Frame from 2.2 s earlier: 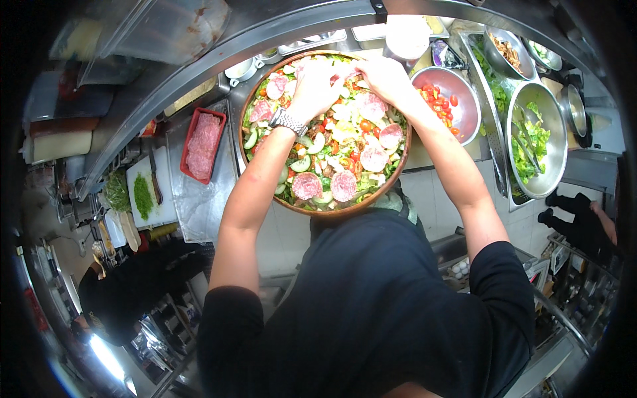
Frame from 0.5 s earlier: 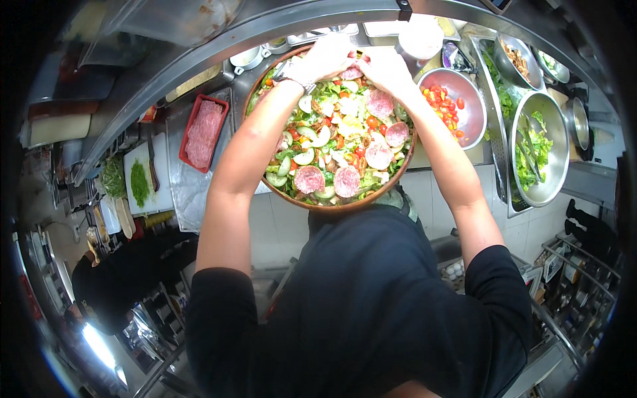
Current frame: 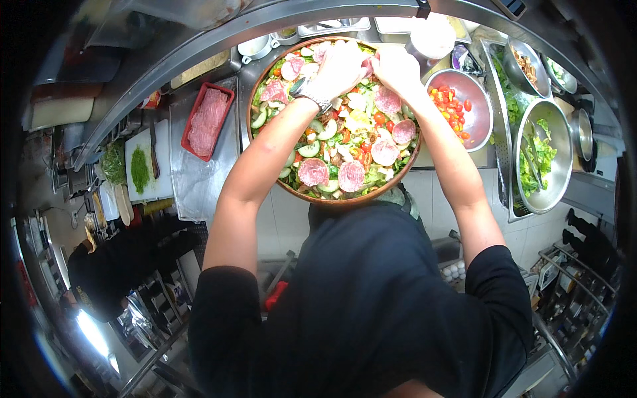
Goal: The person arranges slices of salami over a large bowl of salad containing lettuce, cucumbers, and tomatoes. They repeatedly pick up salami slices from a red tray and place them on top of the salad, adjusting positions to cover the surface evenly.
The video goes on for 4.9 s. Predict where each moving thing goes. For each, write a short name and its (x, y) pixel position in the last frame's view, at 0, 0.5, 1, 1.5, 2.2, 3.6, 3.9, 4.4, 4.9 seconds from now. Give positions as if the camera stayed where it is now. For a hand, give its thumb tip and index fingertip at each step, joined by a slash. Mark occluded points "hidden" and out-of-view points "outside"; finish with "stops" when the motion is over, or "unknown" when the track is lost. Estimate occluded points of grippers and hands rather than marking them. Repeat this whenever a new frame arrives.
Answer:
round salami slice: (367, 66) (376, 74) (388, 87) (388, 87) (388, 87) (388, 87) (388, 87) (363, 64) (361, 82)
left hand: (367, 72)/(362, 65) (374, 120)/(378, 105) (383, 109)/(390, 90) (384, 103)/(392, 88) (344, 185)/(336, 177) (304, 169)/(298, 172) (302, 166)/(292, 164) (327, 124)/(319, 117) (359, 72)/(357, 62)
right hand: (371, 60)/(377, 60) (399, 104)/(402, 92) (390, 92)/(401, 90) (393, 87)/(405, 84) (382, 174)/(382, 155) (359, 188)/(355, 179) (367, 149)/(369, 138) (374, 55)/(377, 50) (373, 73)/(376, 53)

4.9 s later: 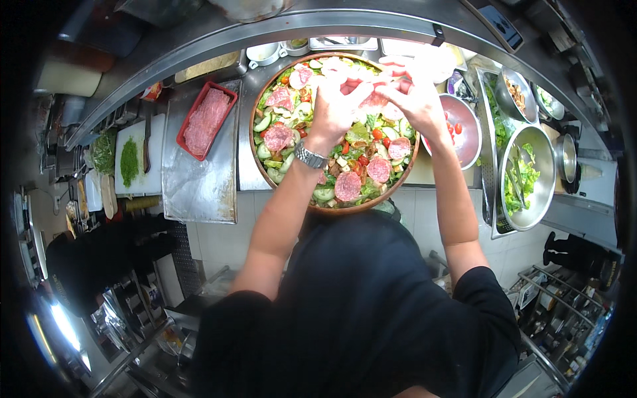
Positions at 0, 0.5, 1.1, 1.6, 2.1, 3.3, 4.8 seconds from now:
round salami slice: (370, 97) (371, 107) (370, 108) (386, 115) (379, 124) (377, 56) (373, 85)
left hand: (366, 88)/(365, 79) (354, 94)/(353, 82) (377, 103)/(369, 91) (382, 115)/(368, 83) (372, 100)/(372, 94) (359, 57)/(360, 43) (363, 90)/(364, 85)
right hand: (379, 90)/(382, 72) (382, 108)/(381, 98) (377, 106)/(379, 97) (386, 103)/(388, 95) (394, 121)/(387, 115) (372, 53)/(374, 47) (372, 79)/(369, 74)

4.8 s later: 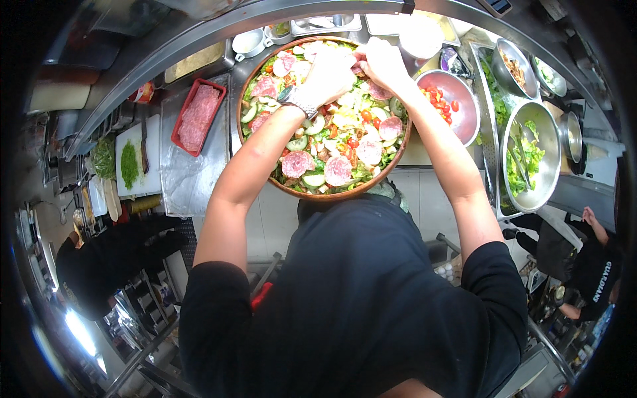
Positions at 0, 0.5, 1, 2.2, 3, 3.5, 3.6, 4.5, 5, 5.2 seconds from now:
round salami slice: (265, 88) (265, 88) (265, 88) (255, 117) (266, 117) (286, 119) (287, 121) (263, 115) (268, 109) (274, 117)
left hand: (350, 72)/(350, 67) (297, 66)/(306, 55) (178, 199)/(173, 197) (243, 107)/(257, 95) (258, 113)/(261, 94) (272, 121)/(265, 108) (272, 120)/(264, 108) (258, 102)/(262, 87) (254, 102)/(259, 91) (259, 97)/(259, 87)
right hand: (360, 61)/(357, 56) (372, 38)/(371, 32) (343, 67)/(339, 58) (272, 129)/(258, 120) (288, 130)/(282, 117) (304, 115)/(306, 91) (304, 117)/(307, 89) (279, 127)/(271, 121) (279, 111)/(277, 102) (285, 116)/(277, 110)

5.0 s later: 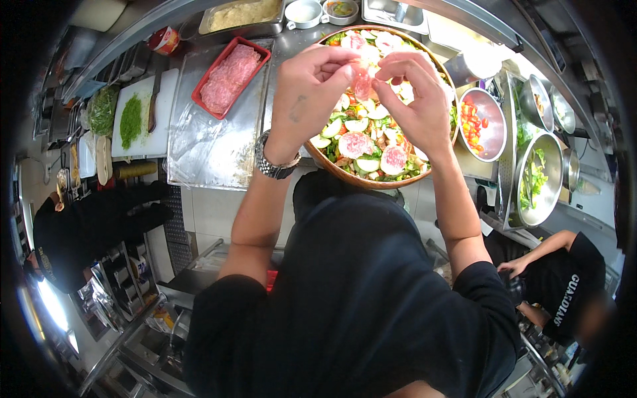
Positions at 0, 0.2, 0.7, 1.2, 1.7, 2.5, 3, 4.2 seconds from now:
round salami slice: (362, 80) (362, 90) (374, 99) (381, 106) (380, 114) (324, 64) (330, 61) (331, 63)
left hand: (351, 68)/(355, 59) (350, 65)/(350, 55) (361, 79)/(366, 75) (386, 106)/(383, 83) (374, 110)/(371, 90) (309, 55)/(305, 53) (331, 71)/(326, 66) (328, 69)/(323, 66)
right hand: (376, 86)/(376, 76) (378, 93)/(372, 84) (390, 103)/(382, 91) (391, 102)/(389, 93) (383, 109)/(387, 99) (335, 56)/(336, 50) (337, 61)/(339, 58) (335, 61)/(341, 59)

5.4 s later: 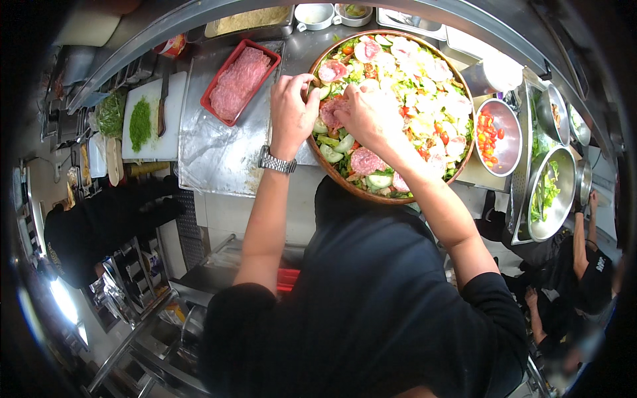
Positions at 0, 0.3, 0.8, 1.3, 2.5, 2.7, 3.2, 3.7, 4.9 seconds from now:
left hand: (316, 89)/(314, 81) (313, 83)/(319, 72) (316, 75)/(325, 70) (316, 78)/(329, 74) (324, 71)/(329, 71) (295, 61)/(304, 54) (329, 107)/(326, 96) (328, 99)/(324, 88) (313, 94)/(304, 87)
right hand: (340, 107)/(352, 98) (341, 112)/(341, 97) (337, 105)/(338, 92) (334, 110)/(332, 99) (357, 103)/(364, 89) (396, 87)/(398, 75) (337, 108)/(338, 94) (334, 99)/(340, 88) (377, 96)/(378, 87)

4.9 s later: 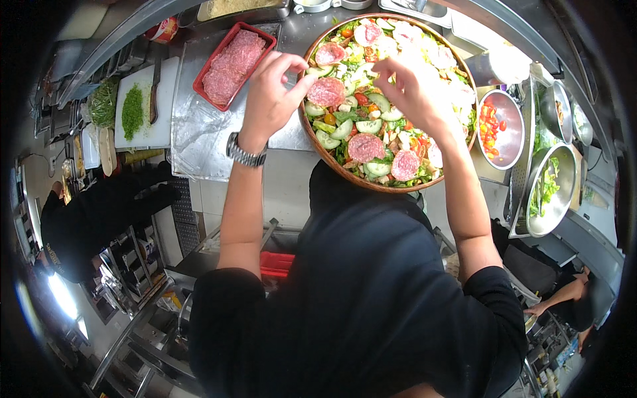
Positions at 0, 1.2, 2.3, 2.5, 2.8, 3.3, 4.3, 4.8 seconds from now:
round salami slice: hidden (252, 47) (343, 130) (378, 133) (395, 165) (409, 177) (405, 178) (335, 126)
left hand: (310, 78)/(300, 70) (251, 45)/(250, 38) (324, 136)/(328, 122) (361, 146)/(365, 125) (391, 161)/(386, 141) (417, 188)/(408, 157) (396, 171)/(396, 164) (334, 122)/(330, 113)
right hand: (378, 81)/(379, 72) (358, 164)/(358, 155) (360, 138)/(363, 126) (387, 156)/(389, 149) (406, 183)/(405, 174) (426, 183)/(424, 174) (413, 169)/(409, 158) (344, 118)/(347, 108)

